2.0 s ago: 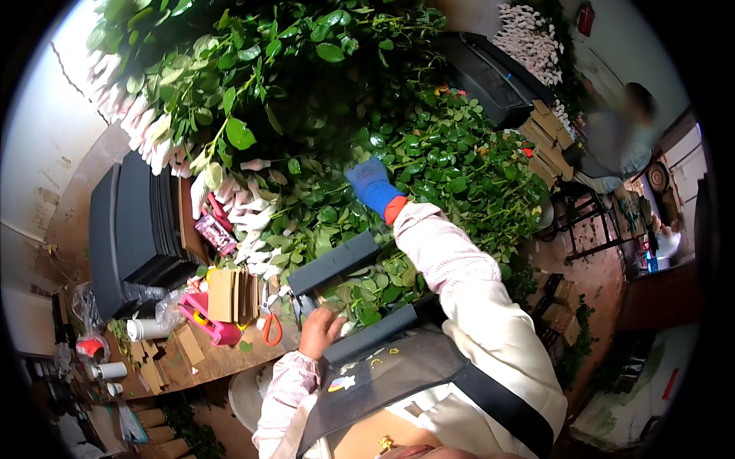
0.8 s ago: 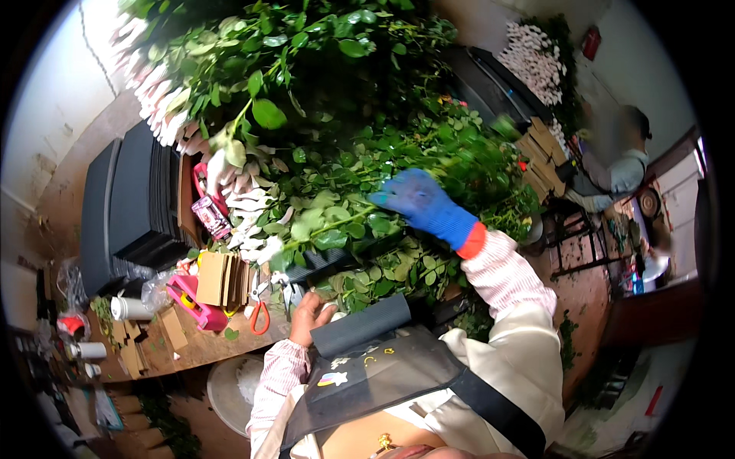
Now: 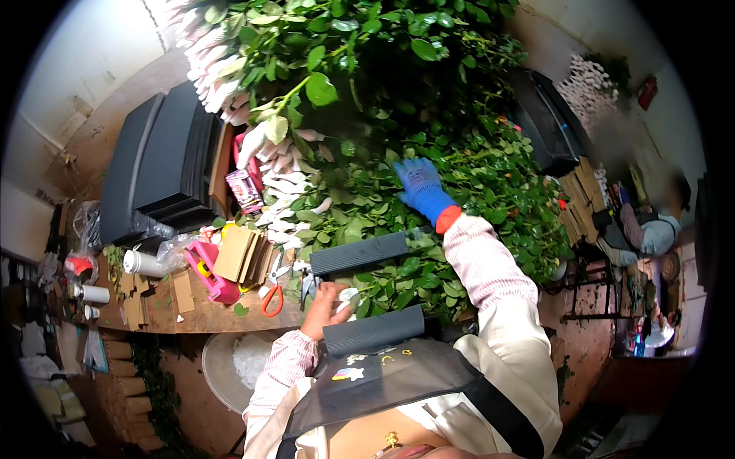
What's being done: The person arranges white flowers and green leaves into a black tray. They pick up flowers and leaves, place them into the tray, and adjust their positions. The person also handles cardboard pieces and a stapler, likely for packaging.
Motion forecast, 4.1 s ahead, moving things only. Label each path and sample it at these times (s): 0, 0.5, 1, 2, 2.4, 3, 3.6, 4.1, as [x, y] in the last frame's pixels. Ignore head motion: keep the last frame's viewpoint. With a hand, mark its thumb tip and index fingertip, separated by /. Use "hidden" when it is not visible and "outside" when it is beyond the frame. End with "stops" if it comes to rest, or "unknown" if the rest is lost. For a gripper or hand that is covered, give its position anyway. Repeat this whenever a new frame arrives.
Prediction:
white rose with leafy stem: [408, 172] [416, 140] hidden hidden hidden hidden hidden hidden
white rose with leafy stem: hidden hidden [393, 188] [433, 269] [422, 277] [422, 277] hidden hidden
white rose with leafy stem: hidden hidden hidden hidden [407, 193] [413, 199] [397, 220] [408, 263]
right hand: [401, 182]/[401, 170] [438, 145]/[419, 123] [394, 189]/[388, 182] [452, 264]/[449, 261] [408, 167]/[406, 158] [417, 211]/[417, 200] [459, 211]/[441, 193] [429, 256]/[422, 235]

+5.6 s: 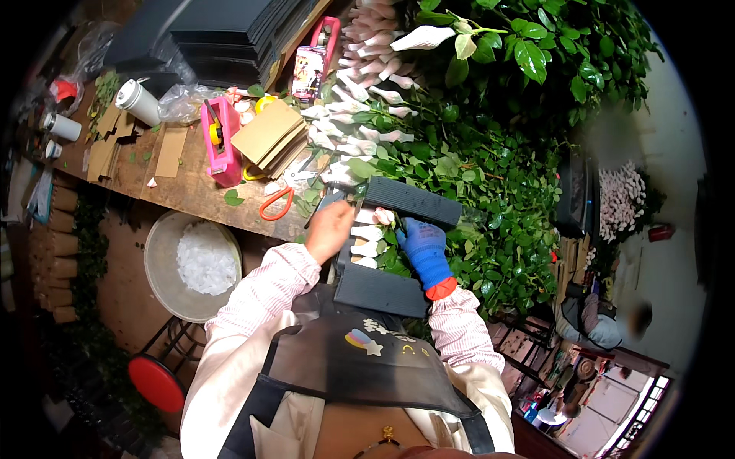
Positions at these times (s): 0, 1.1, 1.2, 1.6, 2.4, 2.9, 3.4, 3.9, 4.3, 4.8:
white foam net sleeves: [362, 216] [352, 245] [334, 243] [331, 268] [258, 268] [221, 262] hidden hidden hidden hidden
left hand: [352, 208]/[345, 217] [364, 252]/[352, 249] [343, 239]/[334, 245] [355, 270]/[342, 258] [246, 255]/[249, 260] [366, 265]/[354, 214] [356, 268]/[358, 223] [363, 257]/[360, 222] [361, 258]/[357, 223] [368, 243]/[362, 232]
right hand: [394, 231]/[403, 225] [385, 253]/[402, 223] [387, 251]/[404, 222] [381, 273]/[387, 263] [386, 267]/[387, 265] [375, 263]/[379, 261] [379, 256]/[382, 252] [379, 255]/[381, 247] [379, 246]/[384, 239] [384, 238]/[390, 223]

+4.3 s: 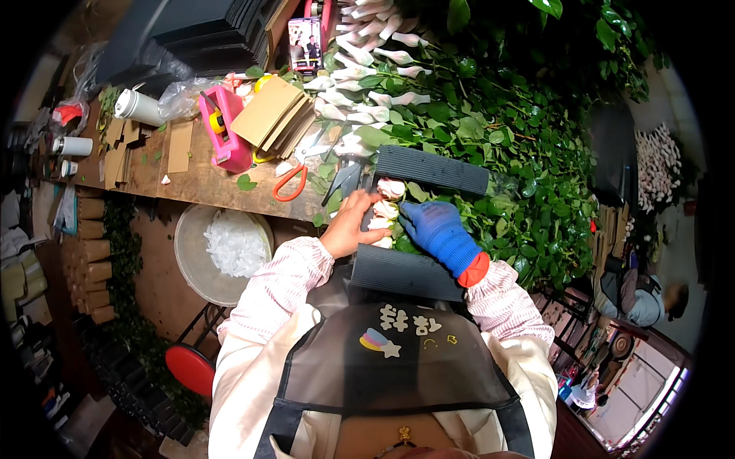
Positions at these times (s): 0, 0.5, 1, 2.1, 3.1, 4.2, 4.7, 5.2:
white rose with leafy stem: [465, 216] [473, 214] [472, 217] [476, 229] hidden hidden hidden hidden
black corrugated wrapping sheet: [419, 220] [419, 220] [419, 220] [419, 220] [413, 211] [416, 212] [440, 178] [425, 218]
brown cardboard piece: [265, 111] [265, 111] [265, 111] [265, 111] [265, 111] [265, 111] [262, 112] [397, 204]
left hand: [384, 233]/[378, 196] [390, 218]/[383, 205] [391, 211]/[374, 182] [387, 205]/[378, 191] [382, 177]/[377, 142] [403, 238]/[422, 196] [419, 233]/[429, 200] [413, 240]/[425, 211]
right hand: [403, 220]/[408, 212] [408, 211]/[414, 194] [402, 207]/[410, 200] [397, 201]/[396, 187] [418, 227]/[430, 210] [403, 246]/[412, 228] [280, 126]/[270, 116] [421, 195]/[424, 189]

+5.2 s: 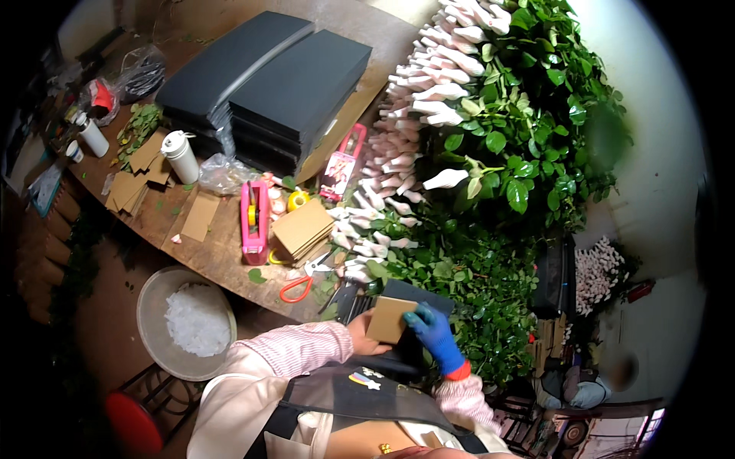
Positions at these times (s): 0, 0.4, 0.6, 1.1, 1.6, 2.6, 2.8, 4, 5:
brown cardboard piece: [390, 320] [390, 335] [385, 335] stops
left hand: [387, 350]/[399, 329] [374, 346]/[395, 322] [368, 253]/[360, 260] [341, 180]/[317, 167] [327, 207]/[321, 187] [334, 178]/[310, 176] [319, 209]/[309, 196] [330, 200]/[314, 174] [329, 193]/[313, 169]
right hand: [408, 316]/[408, 312] [396, 336]/[398, 336] [394, 336]/[400, 342] [393, 341]/[398, 346] stops

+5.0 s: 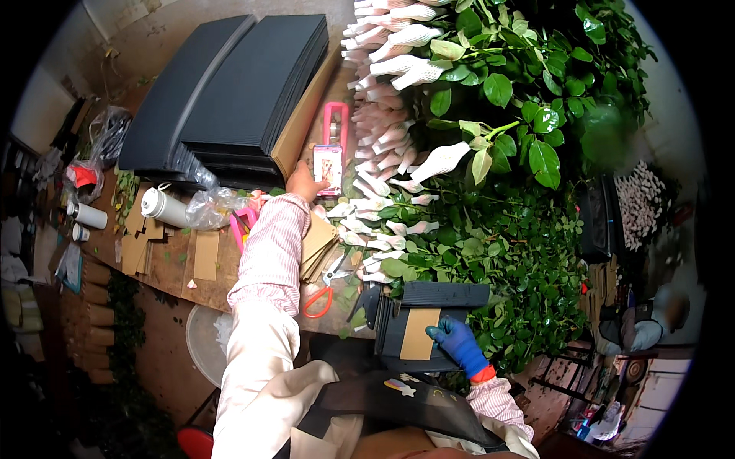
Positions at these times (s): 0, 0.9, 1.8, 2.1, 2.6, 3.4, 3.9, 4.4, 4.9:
left hand: [328, 186]/[304, 166] [311, 208]/[302, 194] [310, 202]/[301, 194] [327, 213]/[333, 213] [313, 211]/[304, 208] [323, 197]/[305, 182] [326, 172]/[304, 177] [327, 208]/[316, 198] [371, 334]/[361, 333]

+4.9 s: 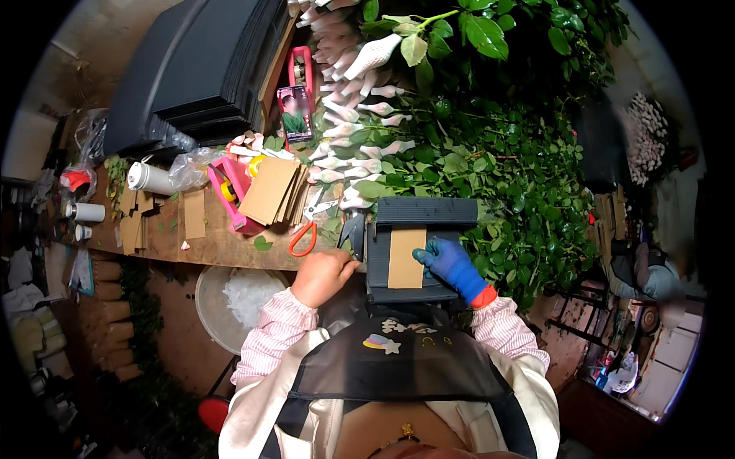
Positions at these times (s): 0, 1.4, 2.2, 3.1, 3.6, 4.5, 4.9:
white rose with leafy stem: hidden [484, 229] [510, 174] [476, 286] stops
white rose with leafy stem: hidden hidden hidden [465, 160] outside hidden hidden
white rose with leafy stem: hidden hidden hidden hidden hidden [490, 140] [475, 170]
left hand: [356, 264]/[346, 265] [396, 267]/[412, 242] [397, 281]/[400, 259] [386, 287]/[389, 273] stops
right hand: [415, 254]/[424, 258] [477, 244]/[480, 238] [566, 191]/[565, 170] [466, 173]/[474, 162] [501, 22]/outside [502, 119]/[495, 112] [512, 137]/[518, 113]

